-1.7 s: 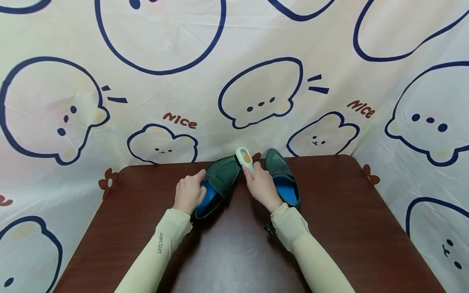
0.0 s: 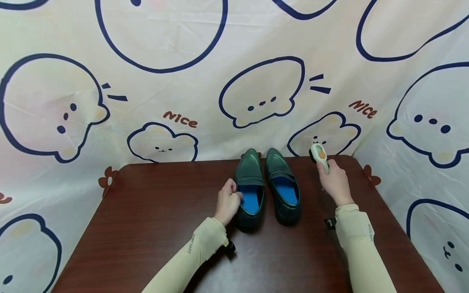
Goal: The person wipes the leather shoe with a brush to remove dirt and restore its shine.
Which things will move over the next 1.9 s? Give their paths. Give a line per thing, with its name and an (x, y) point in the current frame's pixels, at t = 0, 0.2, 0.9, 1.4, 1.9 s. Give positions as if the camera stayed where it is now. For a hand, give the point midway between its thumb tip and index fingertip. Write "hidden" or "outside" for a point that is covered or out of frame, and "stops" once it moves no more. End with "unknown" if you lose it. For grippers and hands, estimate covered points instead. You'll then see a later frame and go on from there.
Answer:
white and orange shoe brush: (320, 156) (324, 161) (326, 174) stops
left hand: (231, 194) (234, 194) (241, 193) stops
right hand: (316, 164) (321, 168) (325, 181) (324, 184) (325, 185)

